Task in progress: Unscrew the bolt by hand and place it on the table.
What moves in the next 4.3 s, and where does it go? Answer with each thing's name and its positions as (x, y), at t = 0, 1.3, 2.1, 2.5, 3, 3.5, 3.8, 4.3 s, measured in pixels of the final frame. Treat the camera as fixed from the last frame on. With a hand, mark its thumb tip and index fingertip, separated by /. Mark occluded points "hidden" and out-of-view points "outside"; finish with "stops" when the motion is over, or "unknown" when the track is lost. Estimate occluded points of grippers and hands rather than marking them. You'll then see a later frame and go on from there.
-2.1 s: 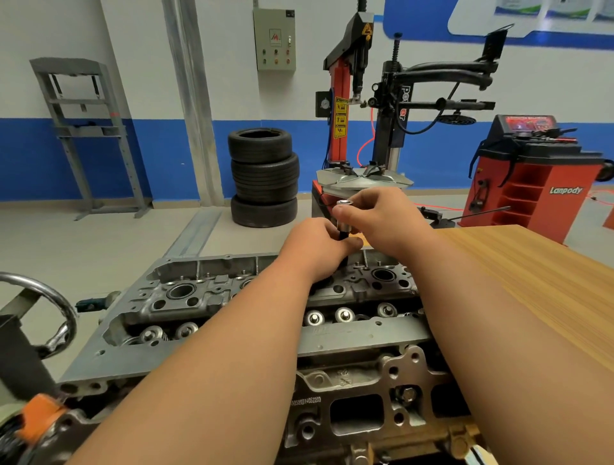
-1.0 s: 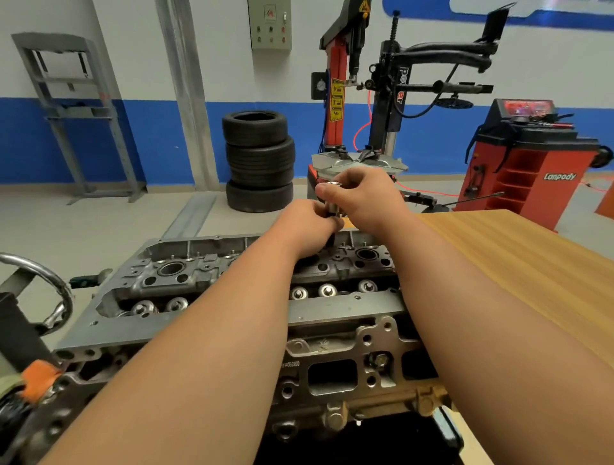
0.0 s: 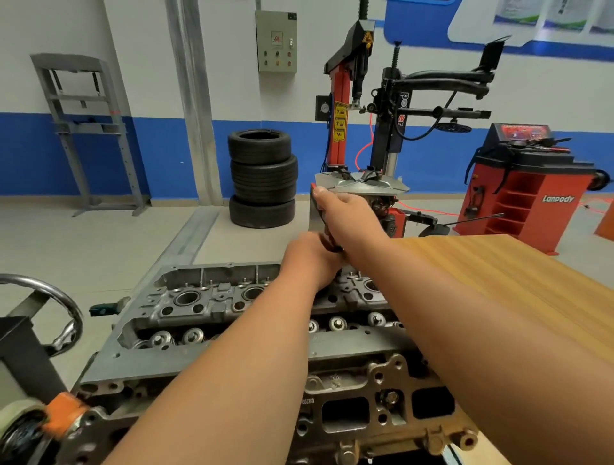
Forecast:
chrome socket with black bit: (331, 240) (337, 235) (337, 233) (339, 240) (340, 236) (338, 234) (340, 234) (365, 167)
left hand: (345, 250)/(339, 260) (349, 245)/(347, 246) (352, 251)/(333, 257) (352, 251)/(338, 257) (352, 252)/(341, 259) (350, 260)/(327, 246) (346, 258)/(321, 261) (353, 239)/(341, 246)
right hand: (314, 185)/(313, 209) (328, 211)/(324, 205) (315, 218)/(331, 209) (333, 216)/(324, 205) (337, 210)/(333, 207) (323, 220)/(333, 236) (325, 219)/(329, 228) (347, 154)/(343, 157)

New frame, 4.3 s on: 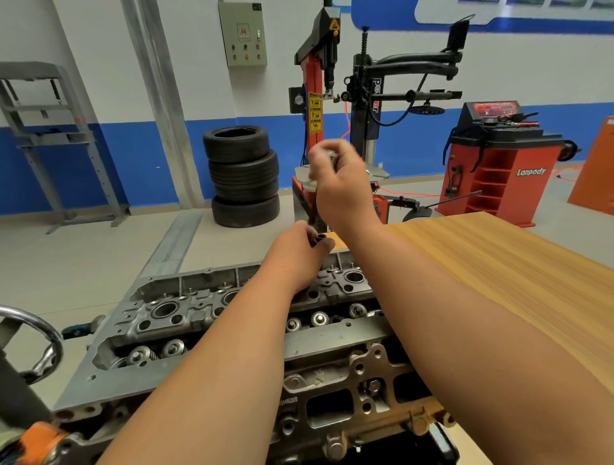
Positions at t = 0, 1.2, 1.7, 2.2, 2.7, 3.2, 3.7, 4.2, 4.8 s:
chrome socket with black bit: (333, 161) hidden (278, 284) (275, 288) (272, 292) (268, 296) (266, 291) (262, 280) (261, 290)
long dark head bolt: (319, 239) hidden (607, 441) (607, 441) (607, 441) hidden hidden hidden hidden
left hand: (331, 233)/(319, 241) (286, 271)/(279, 271) (202, 253)/(220, 266) (232, 263)/(238, 265) (235, 256)/(247, 263) (235, 261)/(248, 264) (262, 292)/(276, 294) (276, 295)/(279, 296) (286, 293)/(270, 299)
right hand: (313, 149)/(311, 152) (475, 245)/(481, 267) (268, 246)/(252, 245) (253, 242)/(231, 242) (258, 247)/(253, 254) (237, 264)/(273, 264) (250, 272)/(240, 272) (256, 266)/(241, 270) (228, 269)/(269, 262)

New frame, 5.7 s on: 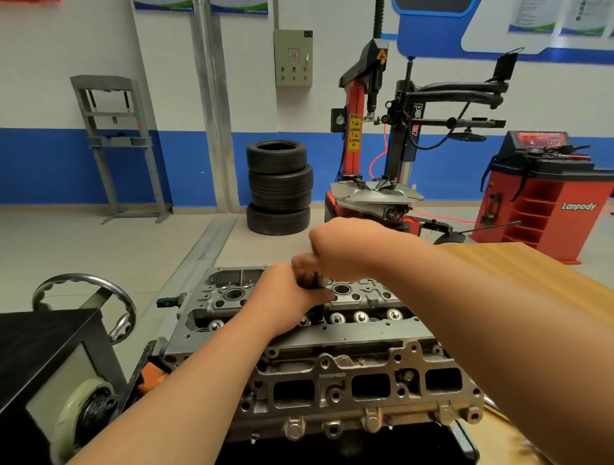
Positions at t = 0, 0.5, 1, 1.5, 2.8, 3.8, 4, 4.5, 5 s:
left hand: (333, 292)/(321, 291) (336, 290)/(327, 284) (333, 289)/(328, 290) (332, 286)/(322, 286) (336, 286)/(319, 287) (334, 284)/(323, 284) (332, 285)/(329, 280) stops
right hand: (295, 260)/(323, 261) (302, 261)/(322, 267) (311, 264)/(295, 257) (304, 261)/(312, 260) (293, 257)/(311, 249) (294, 253)/(323, 253) (315, 255)/(307, 266) (315, 258)/(301, 264) (312, 259)/(307, 266)

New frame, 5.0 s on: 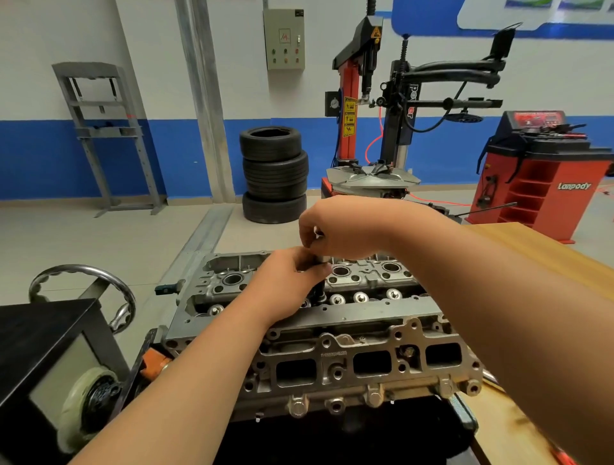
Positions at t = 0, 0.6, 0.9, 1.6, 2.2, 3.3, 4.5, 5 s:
chrome socket with black bit: (319, 266) (317, 264) (316, 265) (319, 257) (247, 236) (282, 251) (283, 253) (349, 262)
long dark head bolt: (319, 299) (320, 298) (319, 299) (320, 296) (318, 293) (320, 294) (335, 235) (588, 374)
left hand: (330, 264)/(331, 262) (330, 267)/(330, 269) (335, 267)/(312, 277) (330, 265)/(331, 263) (259, 225)/(263, 237) (294, 241)/(296, 250) (294, 245)/(294, 255) (358, 271)/(357, 270)
right hand: (310, 241)/(306, 248) (311, 244)/(302, 253) (293, 239)/(326, 242) (323, 229)/(307, 243) (317, 279)/(325, 275) (323, 286)/(350, 278) (347, 195)/(350, 202) (526, 310)/(533, 314)

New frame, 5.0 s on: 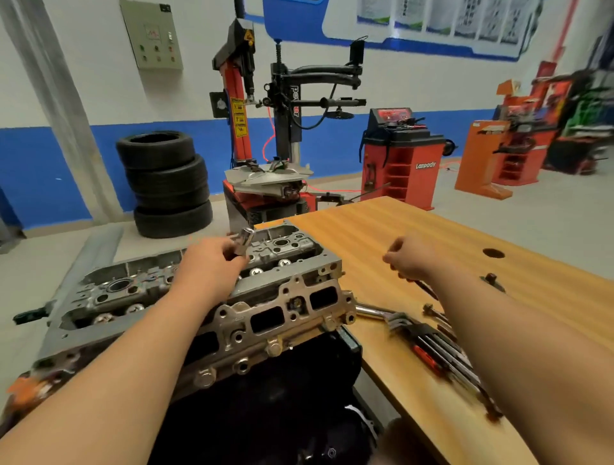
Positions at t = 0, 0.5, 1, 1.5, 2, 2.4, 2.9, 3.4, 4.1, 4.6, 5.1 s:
chrome socket with black bit: (241, 244) (233, 233) (193, 221) (203, 226) (200, 226) (198, 232) (203, 229) stops
left hand: (250, 250)/(250, 250) (244, 239)/(243, 240) (206, 217)/(205, 225) (209, 237)/(209, 239) (209, 236)/(210, 241) (210, 241)/(211, 240) (208, 241)/(211, 242) (213, 240)/(210, 242) (214, 239)/(208, 246) (212, 241)/(212, 239) (216, 241)/(202, 247)
right hand: (385, 255)/(390, 257) (316, 208)/(316, 217) (176, 200)/(193, 208) (191, 215)/(198, 217) (180, 220)/(199, 214) (180, 222)/(190, 214) (187, 220)/(187, 217) (179, 220)/(191, 220) (178, 220)/(191, 223) (188, 227)/(194, 225) (181, 224)/(201, 222)

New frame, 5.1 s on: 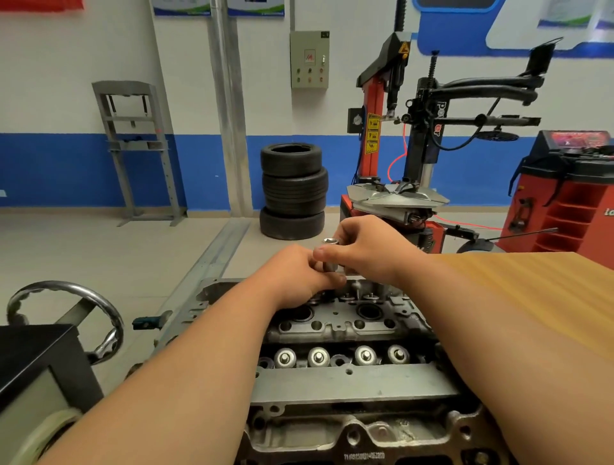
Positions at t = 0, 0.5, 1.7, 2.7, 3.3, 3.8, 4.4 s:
left hand: (343, 281)/(327, 286) (347, 284)/(327, 286) (342, 278)/(331, 281) (347, 273)/(342, 270) (352, 273)/(340, 271) (352, 267)/(337, 267) (344, 264)/(343, 262)
right hand: (310, 253)/(332, 253) (312, 254)/(327, 255) (313, 245)/(318, 245) (314, 233)/(318, 226) (310, 231)/(330, 231) (306, 227)/(330, 232) (309, 236)/(325, 242)

